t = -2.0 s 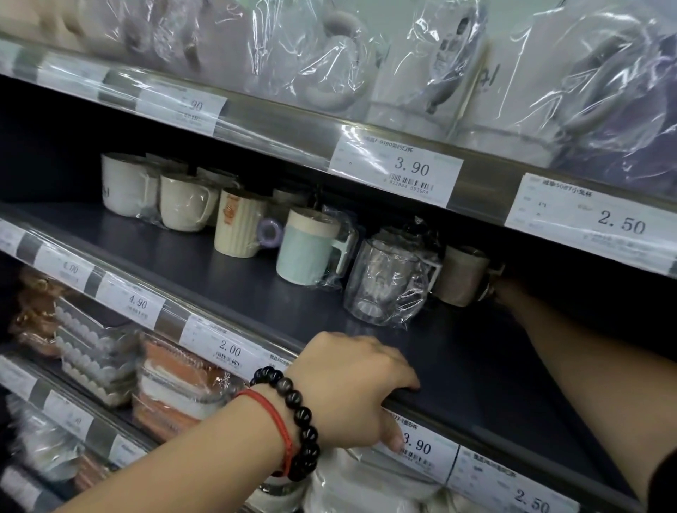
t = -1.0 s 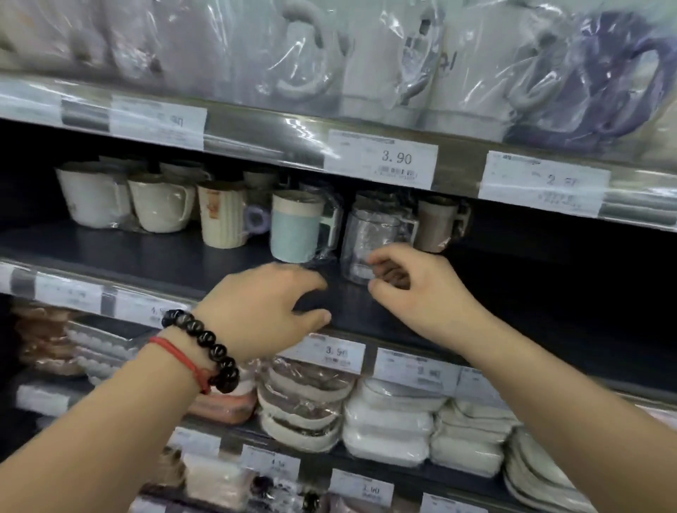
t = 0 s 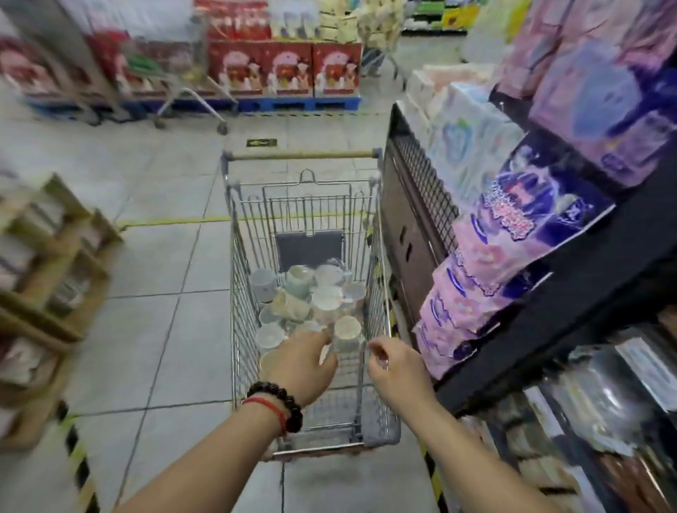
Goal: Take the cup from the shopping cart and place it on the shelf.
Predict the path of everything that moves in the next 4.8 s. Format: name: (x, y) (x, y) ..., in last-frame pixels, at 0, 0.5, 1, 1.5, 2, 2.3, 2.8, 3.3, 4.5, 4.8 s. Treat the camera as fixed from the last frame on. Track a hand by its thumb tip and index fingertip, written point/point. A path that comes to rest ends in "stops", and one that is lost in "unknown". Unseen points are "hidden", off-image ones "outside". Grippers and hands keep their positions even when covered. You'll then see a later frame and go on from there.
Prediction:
light blue mug with cream rim: hidden (313, 354) (313, 354) (315, 367) (315, 364) (310, 365) (302, 335) (343, 238) hidden hidden
light blue mug with cream rim: (347, 332) (347, 332) (347, 332) (347, 332) (347, 332) (347, 334) (338, 327) (407, 248) hidden hidden
left hand: (337, 347)/(334, 339) (307, 349)/(307, 343) (301, 383)/(299, 376) (307, 392)/(303, 391) (335, 374)/(323, 386) (316, 375)/(313, 383) (298, 349)/(295, 353) (325, 253)/(323, 256) unknown
right hand: (373, 359)/(365, 351) (335, 345)/(332, 339) (337, 350)/(324, 340) (319, 386)/(325, 383) (352, 345)/(364, 332) (349, 346)/(355, 345) (342, 336)/(346, 344) (419, 272)/(425, 288) unknown

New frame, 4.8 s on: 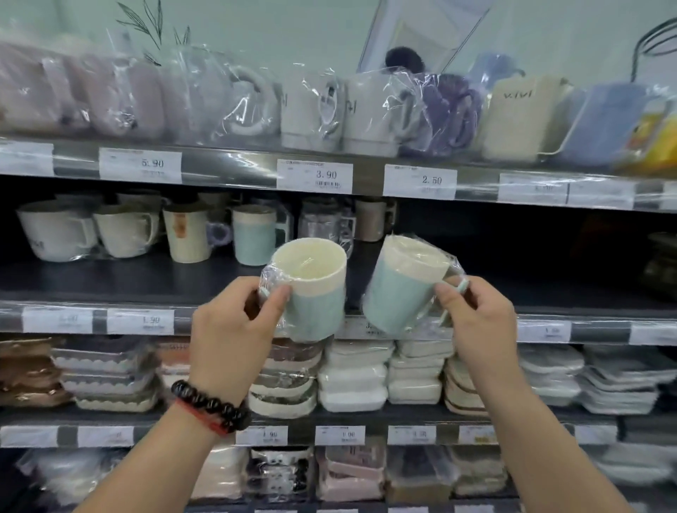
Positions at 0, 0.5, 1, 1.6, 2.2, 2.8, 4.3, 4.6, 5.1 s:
light blue mug with cream rim: (309, 289) (317, 255) (318, 253) (345, 256) (366, 252) (406, 251) (382, 240) stops
light blue mug with cream rim: (404, 286) (369, 230) (371, 223) (385, 223) (396, 205) stops
left hand: (286, 285)/(275, 305) (297, 242)/(288, 259) (299, 242)/(295, 252) (323, 243)/(319, 258) (347, 237)/(338, 258) (409, 237)/(390, 249) (381, 324)/(381, 280) (381, 324)/(380, 282) (352, 283)/(342, 256)
right hand: (440, 283)/(441, 299) (423, 236)/(423, 236) (400, 223)/(403, 217) (393, 216)/(396, 208) (397, 216)/(399, 212) (442, 242)/(438, 239) (408, 234)/(404, 226) (404, 238)/(403, 224) (378, 274)/(375, 267)

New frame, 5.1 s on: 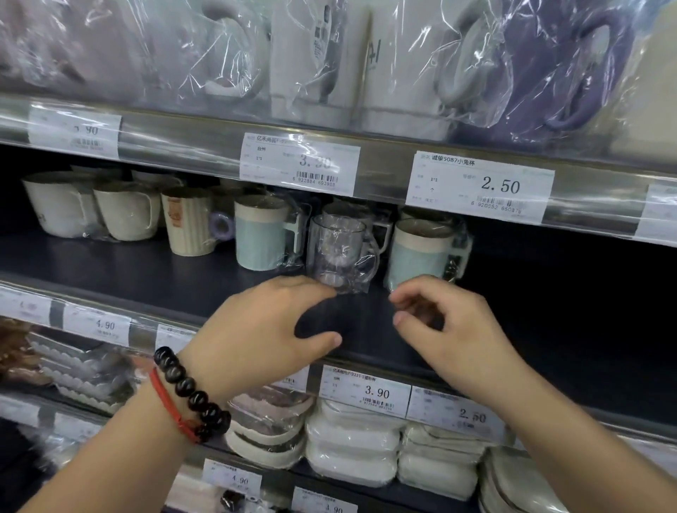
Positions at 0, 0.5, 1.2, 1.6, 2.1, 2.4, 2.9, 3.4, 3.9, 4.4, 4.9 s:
left hand: (347, 330)/(344, 284) (110, 398)/(126, 346) unknown
right hand: (392, 320)/(387, 310) (133, 412)/(122, 401) outside outside outside outside outside outside outside outside outside

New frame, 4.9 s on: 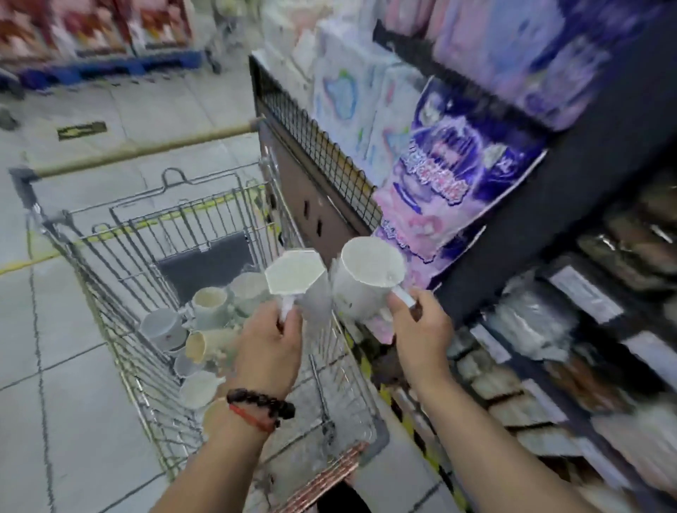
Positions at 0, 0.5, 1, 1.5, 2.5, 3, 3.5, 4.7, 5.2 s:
white hexagonal mug: (299, 286) outside hidden hidden hidden hidden hidden hidden hidden
round white mug with lettering: (368, 277) outside hidden hidden hidden hidden hidden hidden hidden
left hand: (292, 302)/(285, 331) outside unknown
right hand: (392, 293)/(398, 302) outside unknown

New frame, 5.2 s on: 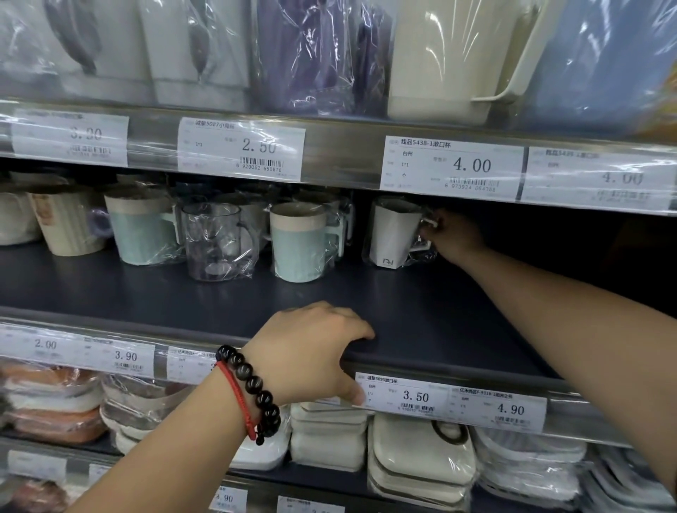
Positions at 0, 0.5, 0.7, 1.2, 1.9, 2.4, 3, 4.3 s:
left hand: (372, 391)/(382, 323) (370, 392)/(379, 323) (375, 394)/(379, 324) (306, 341)/(287, 284) unknown
right hand: (422, 228)/(425, 224) (423, 223)/(424, 205) (422, 227)/(426, 213) (325, 299)/(313, 281) unknown

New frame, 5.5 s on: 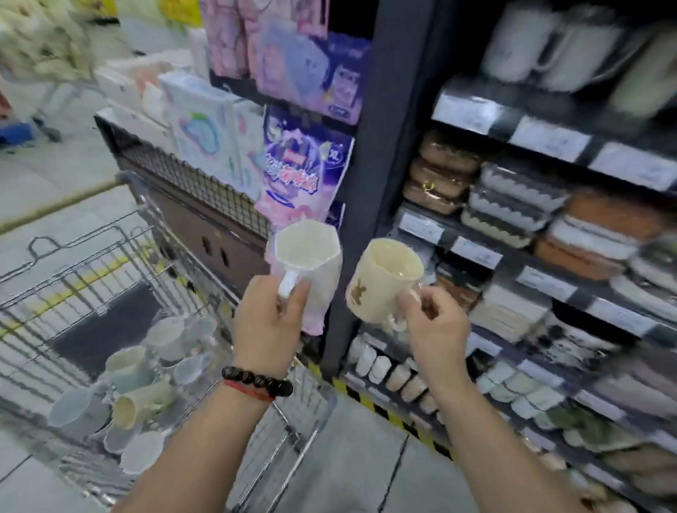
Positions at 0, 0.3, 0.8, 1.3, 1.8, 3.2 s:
white hexagonal mug: (308, 267) (579, 275) outside outside outside outside
yellow rabbit mug: (383, 281) outside outside outside outside outside
left hand: (304, 277)/(288, 305) (555, 290)/(517, 315) outside outside outside outside
right hand: (406, 291)/(408, 308) outside outside outside outside outside

